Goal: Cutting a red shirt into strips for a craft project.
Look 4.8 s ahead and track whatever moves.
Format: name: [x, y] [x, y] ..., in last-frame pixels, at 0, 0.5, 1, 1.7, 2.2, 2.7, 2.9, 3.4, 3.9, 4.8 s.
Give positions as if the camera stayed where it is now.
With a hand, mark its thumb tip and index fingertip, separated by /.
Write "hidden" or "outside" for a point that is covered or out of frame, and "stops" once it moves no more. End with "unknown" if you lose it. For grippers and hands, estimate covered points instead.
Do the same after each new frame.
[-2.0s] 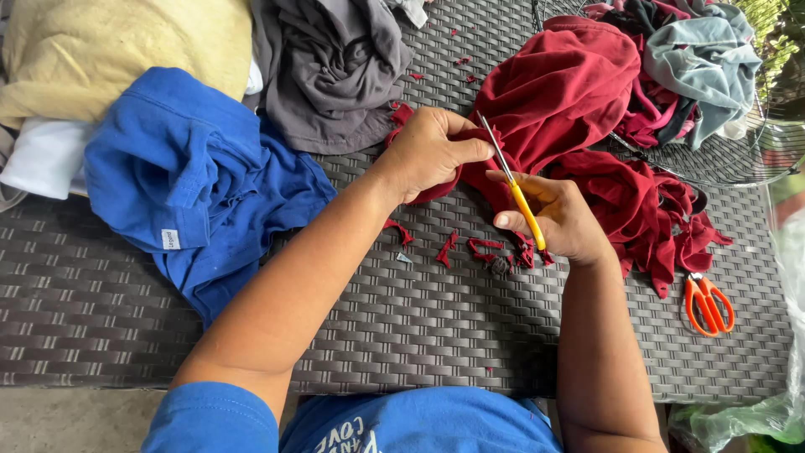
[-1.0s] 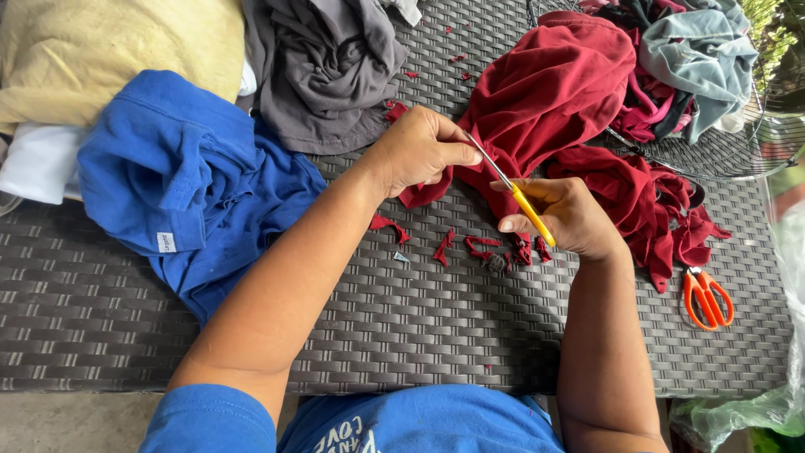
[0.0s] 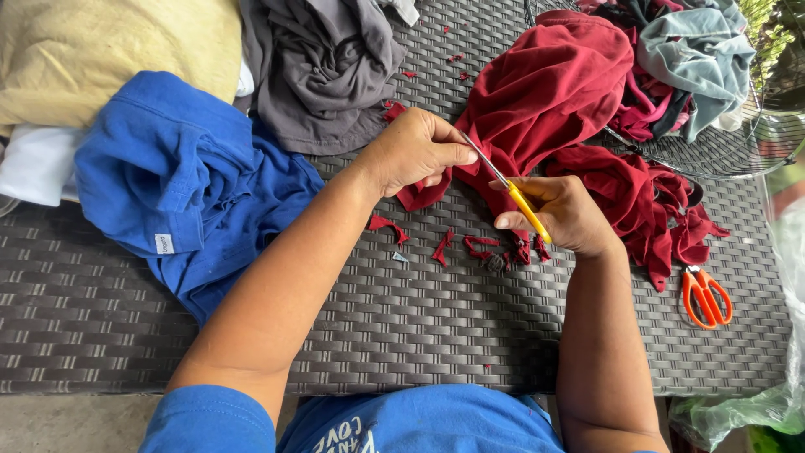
yellow-handled scissors: [509, 187] [511, 188] [508, 190] [538, 156] [561, 145] [498, 163] [502, 161] [495, 160] stops
left hand: [476, 158]/[477, 153] [471, 161]/[474, 154] [475, 168]/[478, 159] [476, 155]/[480, 143] [497, 173]/[497, 165] [483, 123]/[481, 125] [484, 121]/[485, 120] [475, 119]/[478, 116] [471, 122]/[472, 120] [479, 134]/[478, 133]
right hand: [494, 228]/[496, 193] [496, 228]/[497, 195] [497, 236]/[495, 196] [502, 183]/[511, 154] [504, 169]/[527, 131] [472, 191]/[496, 157] [480, 184]/[503, 151] [473, 185]/[500, 150] [471, 189]/[499, 153] [463, 192]/[495, 140]

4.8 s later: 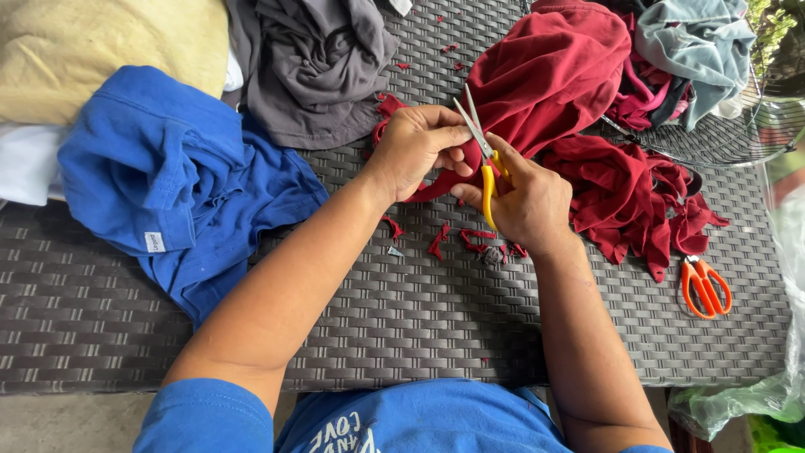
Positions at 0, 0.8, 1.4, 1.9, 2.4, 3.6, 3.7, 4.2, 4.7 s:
yellow-handled scissors: [488, 157] [480, 159] [475, 156] [476, 153] [531, 144] [503, 150] [521, 148] [649, 163] [521, 147]
red shirt: [545, 83] [543, 86] [542, 85] [545, 84] [539, 84] [545, 83] [543, 84] [533, 100] [540, 85]
left hand: [472, 130]/[472, 129] [463, 128]/[463, 126] [460, 126]/[455, 126] [462, 123]/[453, 128] [483, 163]/[484, 149] [464, 117]/[469, 109] [438, 99]/[443, 97] [395, 97]/[399, 85] [420, 142]/[419, 136]
right hand: [457, 188]/[489, 135] [452, 181]/[479, 142] [446, 179]/[479, 141] [448, 176]/[481, 141] [498, 160]/[499, 135] [463, 178]/[471, 149] [478, 173]/[482, 145] [633, 147]/[637, 126] [475, 164]/[491, 140]

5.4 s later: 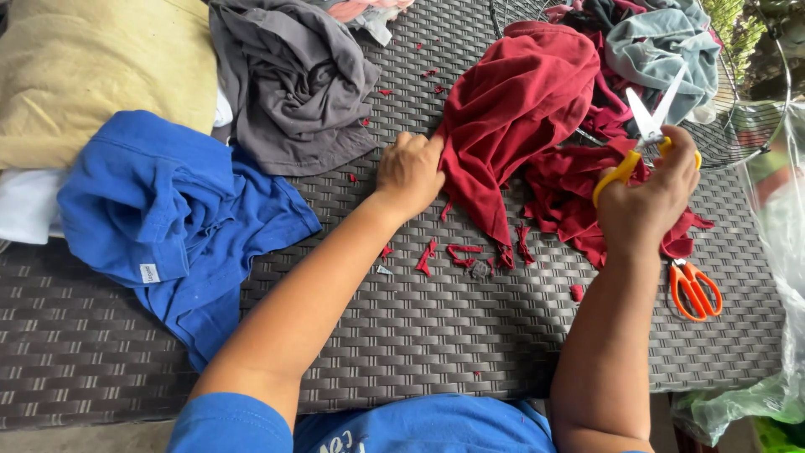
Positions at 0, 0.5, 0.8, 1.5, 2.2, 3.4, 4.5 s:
yellow-handled scissors: [646, 145] [532, 115] [537, 109] [489, 123] [569, 113] [497, 143] [476, 208]
red shirt: [516, 107] [500, 111] [500, 105] [496, 98] [496, 100] [514, 93] [501, 102]
left hand: [436, 168]/[433, 151] [430, 120]/[450, 122] [411, 115]/[402, 78] [396, 130]/[389, 56] [448, 147]/[421, 148] [385, 110]/[412, 77] [417, 124]/[419, 116]
right hand: [629, 172]/[659, 133] [515, 140]/[542, 100] [535, 125]/[547, 104] [460, 133]/[464, 128] [506, 111]/[546, 99] [471, 184]/[484, 124] [462, 244]/[476, 240]

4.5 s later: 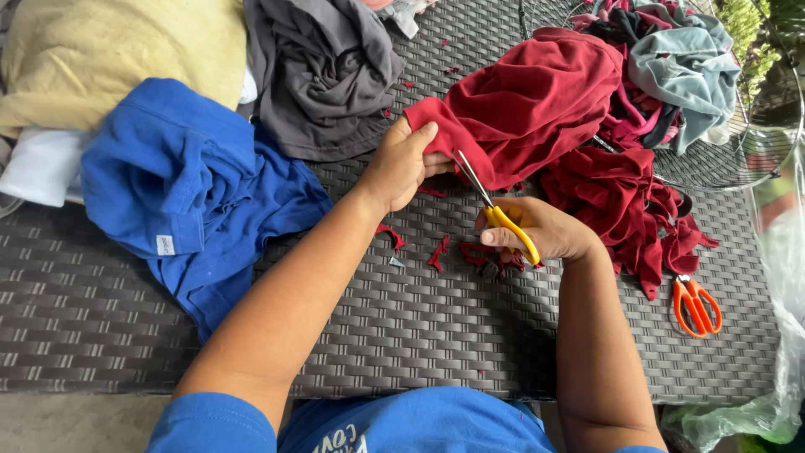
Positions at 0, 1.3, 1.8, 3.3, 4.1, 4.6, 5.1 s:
yellow-handled scissors: [493, 210] [470, 185] [476, 183] [477, 194] [481, 190] [475, 192] [473, 195]
left hand: [439, 122]/[441, 113] [454, 150]/[449, 101] [458, 163]/[459, 109] [468, 187]/[470, 144] [470, 198]/[475, 154] [471, 168]/[471, 134] [467, 173]/[467, 133]
right hand: [478, 245]/[491, 242] [444, 200]/[458, 214] [450, 198]/[465, 214] [448, 209]/[463, 223] [452, 206]/[468, 221] [452, 208]/[464, 224] [450, 213]/[466, 227]

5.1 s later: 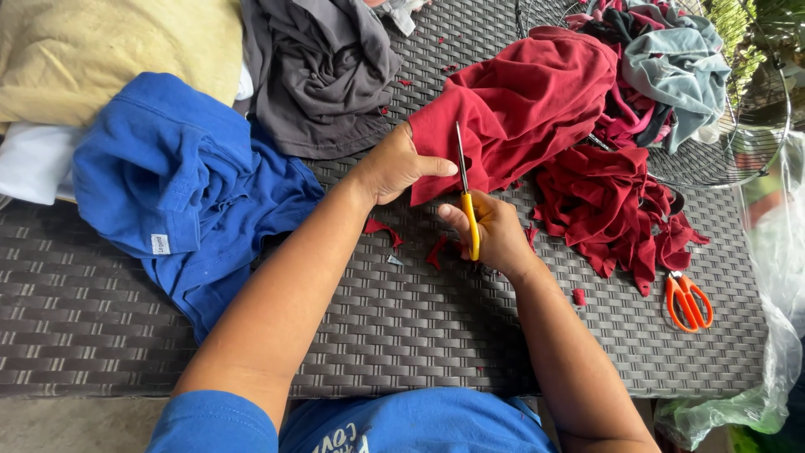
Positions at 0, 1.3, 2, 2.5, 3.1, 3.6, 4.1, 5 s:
yellow-handled scissors: [465, 194] [466, 190] [468, 187] [474, 189] [477, 186] [478, 187] [484, 191] [484, 190]
left hand: [460, 172]/[460, 132] [460, 170]/[460, 134] [465, 179]/[465, 136] [472, 176]/[472, 140] [475, 173]/[474, 139] [477, 191]/[478, 155] [488, 164]/[485, 141] [478, 196]/[484, 153]

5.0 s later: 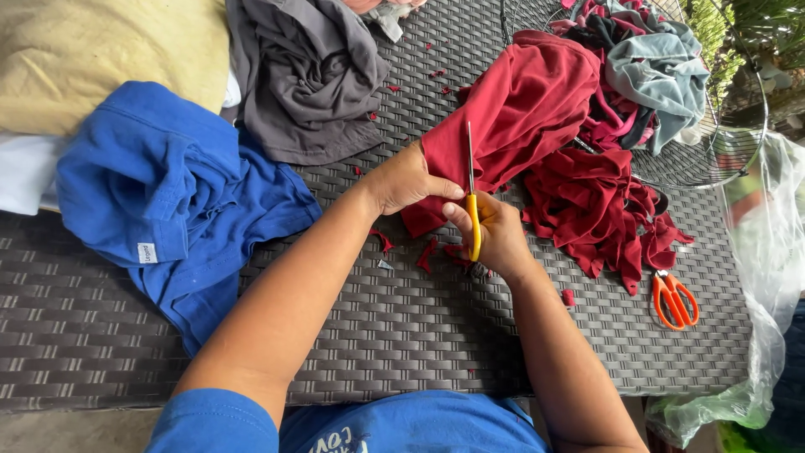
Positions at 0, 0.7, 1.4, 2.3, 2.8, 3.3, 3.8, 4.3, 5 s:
yellow-handled scissors: [472, 194] [468, 191] [472, 187] [585, 126] [557, 27] [641, 53] [558, 87] [603, 96] [497, 188]
red shirt: [518, 116] [515, 113] [516, 120] [507, 113] [494, 115] [520, 72] [497, 109] [494, 110] [482, 106]
left hand: [466, 200]/[470, 158] [469, 170]/[469, 144] [465, 193]/[465, 161] [440, 83]/[439, 90] [424, 103]/[482, 122] [425, 82]/[454, 79] [439, 128]/[450, 136] [437, 111]/[465, 121] [412, 93]/[431, 101]
right hand: [443, 209]/[458, 225] [441, 207]/[456, 221] [444, 199]/[459, 216] [548, 142]/[556, 149] [536, 59]/[554, 19] [606, 60]/[636, 40] [517, 103]/[569, 88] [581, 89]/[601, 84] [481, 227]/[486, 206]

